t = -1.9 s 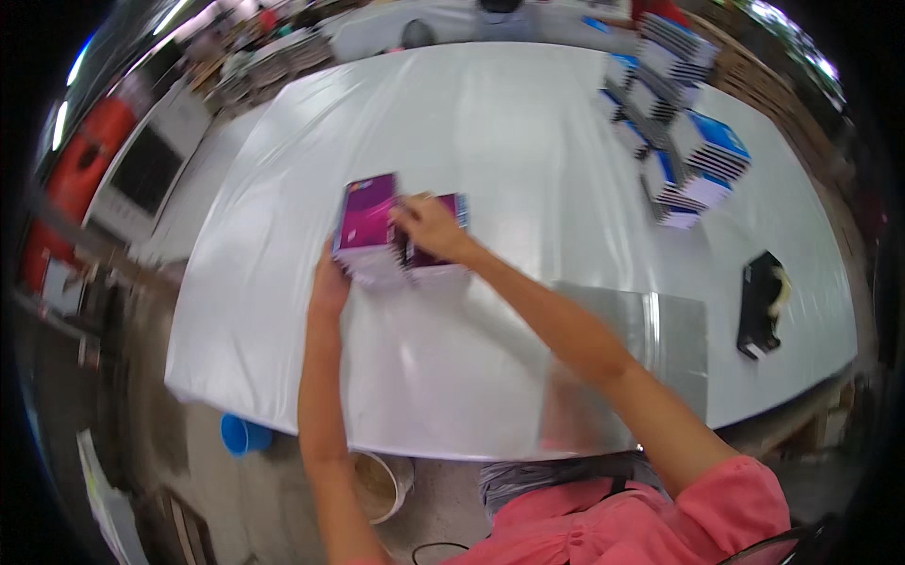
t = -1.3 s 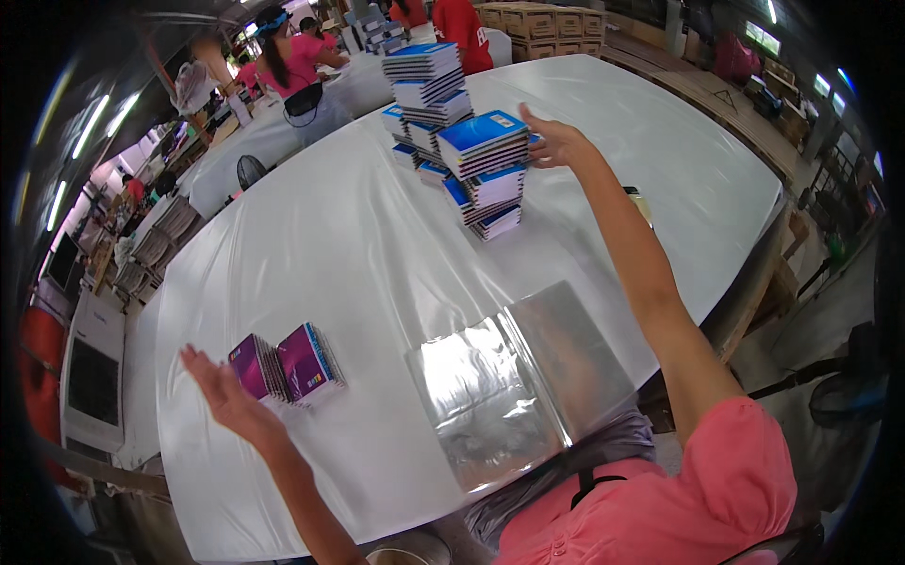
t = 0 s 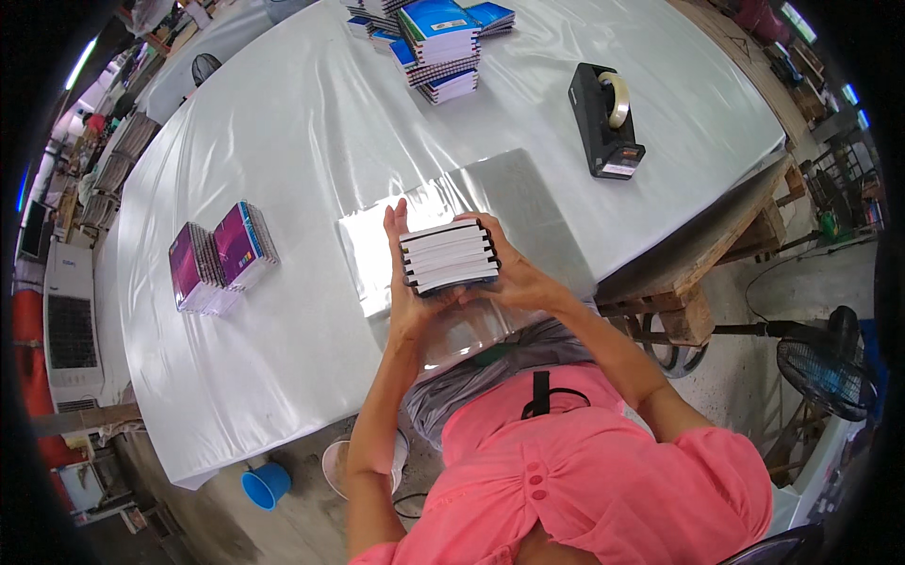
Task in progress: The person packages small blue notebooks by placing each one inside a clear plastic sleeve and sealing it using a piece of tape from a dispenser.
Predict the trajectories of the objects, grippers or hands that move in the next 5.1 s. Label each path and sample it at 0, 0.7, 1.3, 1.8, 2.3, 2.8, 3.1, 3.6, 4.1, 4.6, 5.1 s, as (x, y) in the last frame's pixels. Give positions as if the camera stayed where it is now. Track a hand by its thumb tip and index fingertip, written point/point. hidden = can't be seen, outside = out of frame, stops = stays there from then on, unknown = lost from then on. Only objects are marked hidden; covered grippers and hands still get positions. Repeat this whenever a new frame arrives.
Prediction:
stack of blue spiral notebooks: (448, 258) (460, 249) (463, 246) (464, 248) (464, 248) (464, 248) (464, 248) (464, 248) (464, 241) (467, 242) (456, 245)
clear plastic wrapping sheet: (467, 254) (467, 254) (467, 254) (467, 264) (469, 262) (470, 257) (466, 257) (449, 259) (443, 256) (457, 256) (445, 260)
left hand: (475, 290)/(391, 206) (436, 258)/(404, 220) (437, 256)/(423, 245) (393, 284)/(378, 255) (409, 296)/(417, 263) (400, 299)/(408, 271) (399, 301)/(406, 273) (431, 260)/(410, 221) (487, 230)/(453, 193) (469, 235)/(443, 200) (458, 235)/(398, 202)
right hand: (459, 306)/(463, 212) (464, 257)/(467, 201) (492, 235)/(490, 235) (565, 225)/(585, 217) (576, 208)/(592, 212) (562, 233)/(578, 226) (562, 233)/(574, 217) (508, 246)/(514, 227) (494, 250)/(508, 222) (606, 212)/(609, 201) (505, 273)/(488, 250)

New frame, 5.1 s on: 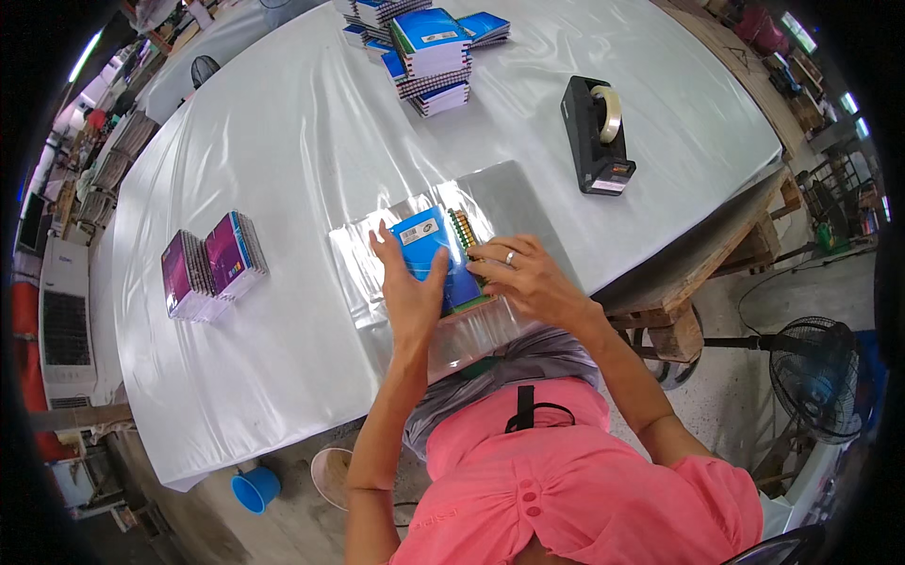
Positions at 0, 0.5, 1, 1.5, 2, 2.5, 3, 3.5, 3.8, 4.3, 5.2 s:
left hand: (441, 252)/(382, 218) (420, 255)/(399, 226) (413, 252)/(394, 222) (431, 250)/(399, 226) (430, 251)/(394, 223) (430, 252)/(396, 220) (426, 253)/(404, 218) (426, 257)/(392, 223) (394, 301)/(363, 254) (396, 358)/(405, 327) (430, 349)/(363, 322)
right hand: (487, 291)/(471, 268) (511, 284)/(472, 278) (488, 301)/(461, 282) (496, 307)/(459, 307) (479, 355)/(460, 343) (502, 331)/(475, 317) (489, 291)/(446, 284) (484, 288)/(453, 283) (483, 291)/(460, 281) (487, 289)/(459, 280) (457, 293)/(454, 283)

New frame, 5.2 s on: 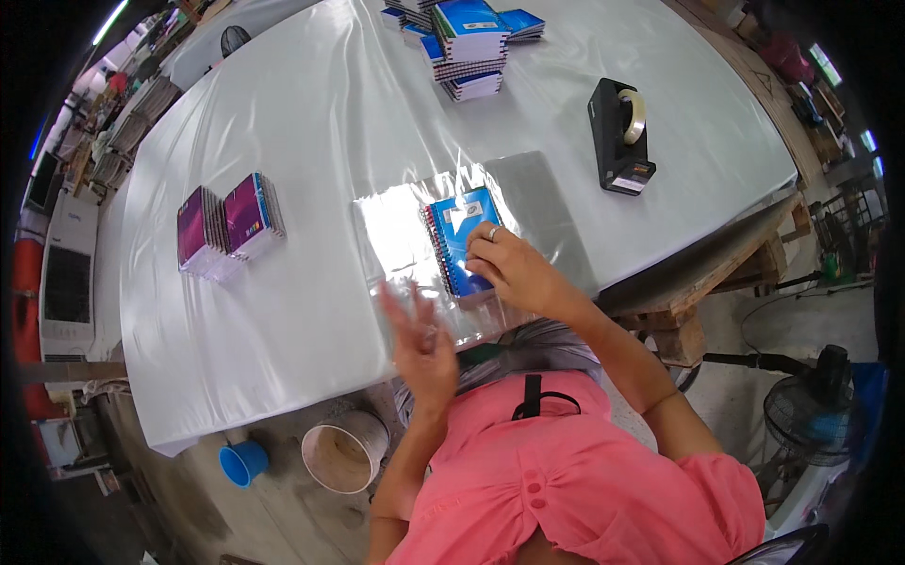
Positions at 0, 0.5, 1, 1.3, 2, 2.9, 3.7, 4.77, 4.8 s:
clear plastic wrapping sheet: (440, 264) (442, 261) (442, 257) (459, 253) (467, 252) (479, 252) stops
left hand: (442, 324)/(379, 290) (438, 289)/(406, 245) (379, 262)/(374, 254) (426, 249)/(459, 185) (445, 235)/(480, 220) (459, 231)/(496, 199) (459, 216)/(507, 163) (462, 229)/(498, 154) (462, 229)/(498, 154)
right hand: (475, 270)/(472, 261) (459, 266)/(468, 258) (460, 257)/(471, 262) (461, 255)/(467, 252) (481, 267)/(470, 253) (514, 265)/(482, 258) (636, 148)/(631, 153) (479, 249)/(506, 226) (481, 249)/(509, 223)

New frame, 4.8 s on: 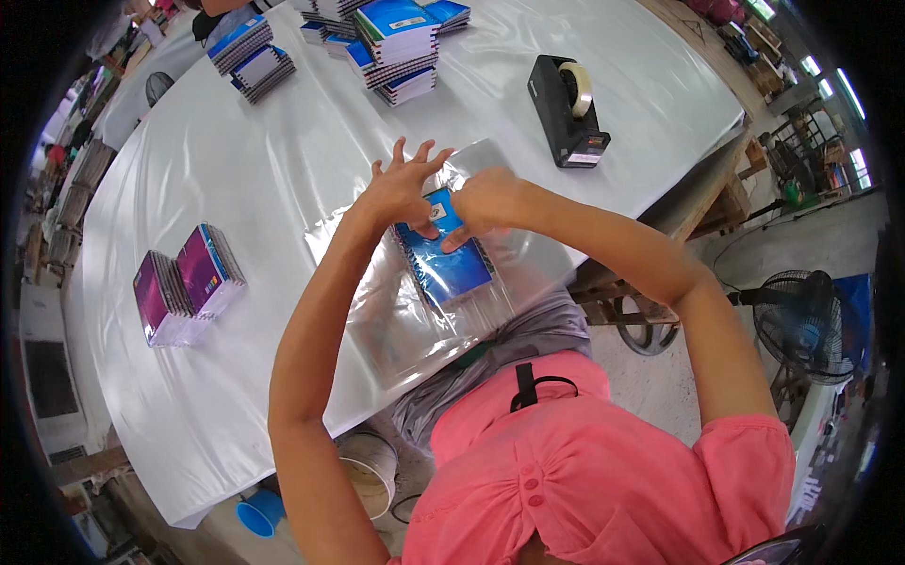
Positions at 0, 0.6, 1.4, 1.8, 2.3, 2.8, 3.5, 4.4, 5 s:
stack of blue spiral notebooks: (444, 249) (441, 262) (428, 247) (420, 245) (422, 246) (419, 247) (421, 247) (427, 255) (440, 255)
clear plastic wrapping sheet: (447, 256) (441, 261) (428, 247) (420, 245) (422, 246) (419, 247) (420, 243) (427, 250) (440, 252)
left hand: (423, 238)/(446, 153) (412, 269)/(380, 236) (437, 293)/(361, 209) (409, 303)/(335, 225) (409, 298)/(394, 248) (412, 273)/(407, 242) (413, 231)/(374, 170) (397, 300)/(410, 222) (410, 285)/(432, 223)
right hand: (447, 255)/(470, 222) (446, 273)/(454, 219) (441, 289)/(430, 198) (466, 278)/(451, 180) (455, 294)/(440, 232) (443, 256)/(442, 236) (429, 224)/(433, 194) (442, 244)/(419, 221) (599, 122)/(611, 115)

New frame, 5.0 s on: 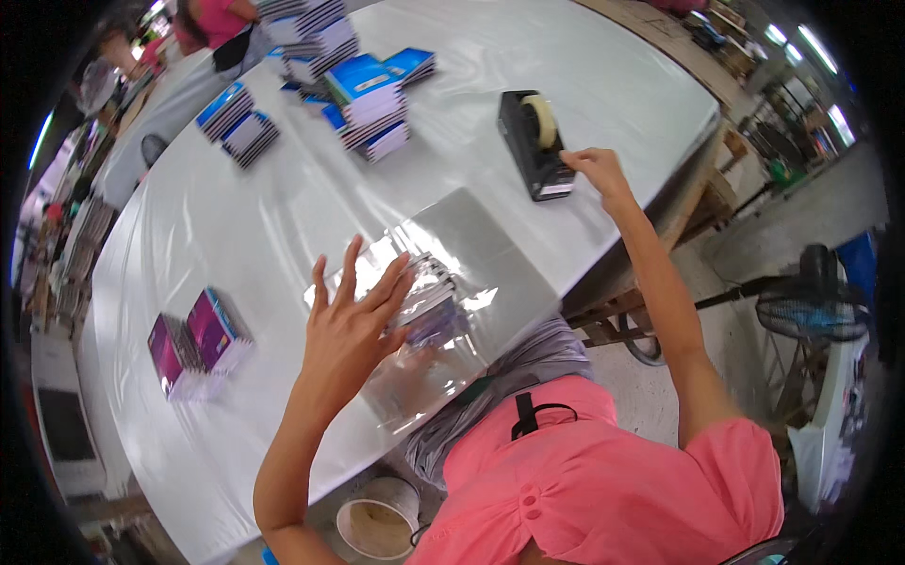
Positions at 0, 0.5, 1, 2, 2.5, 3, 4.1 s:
left hand: (403, 332)/(415, 273) (401, 329)/(411, 274) (403, 325)/(412, 275) (385, 244)/(400, 226) (257, 288)/(266, 267) (311, 296)/(307, 252) (316, 302)/(281, 257)
right hand: (568, 148)/(579, 139) (569, 181)/(565, 182) (428, 280)/(432, 297) (427, 396)/(430, 373) (433, 314)/(382, 282) (474, 315)/(434, 239) (450, 311)/(455, 298)

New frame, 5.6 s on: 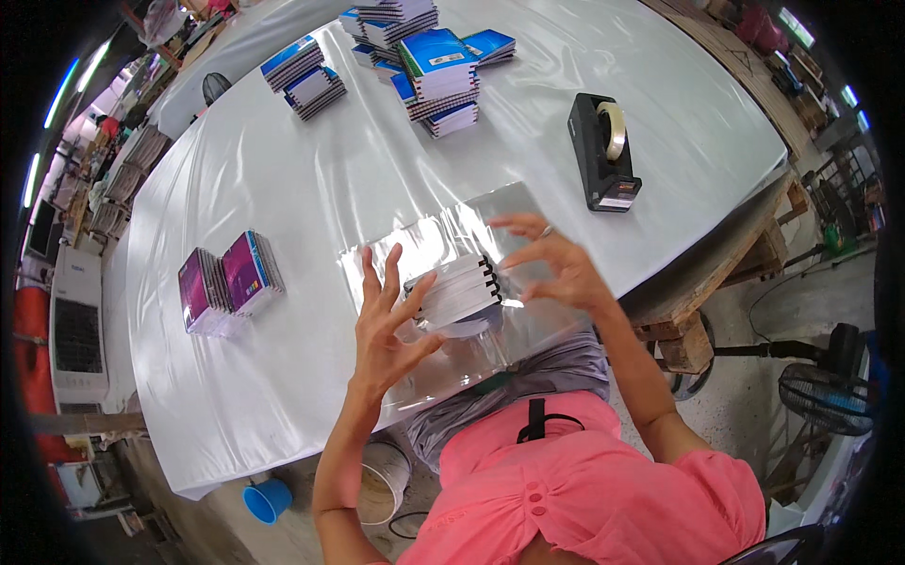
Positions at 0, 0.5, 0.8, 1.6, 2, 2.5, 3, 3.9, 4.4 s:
clear plastic wrapping sheet: (454, 298) (453, 300) (453, 298) (452, 298) (451, 296) (448, 288) (451, 280) stops
left hand: (448, 336)/(435, 279) (443, 339)/(431, 287) (441, 338)/(435, 288) (429, 352)/(415, 307) (442, 328)/(445, 291) (441, 321)/(446, 292) (448, 303)/(453, 275) (440, 290)/(442, 257) (440, 274)/(451, 241)
right hand: (518, 306)/(501, 265) (494, 336)/(465, 282) (455, 224)/(427, 199) (493, 326)/(475, 287) (484, 321)/(471, 290) (477, 311)/(471, 293) (467, 290)/(472, 273) (465, 286)/(444, 266) (456, 283)/(455, 236)

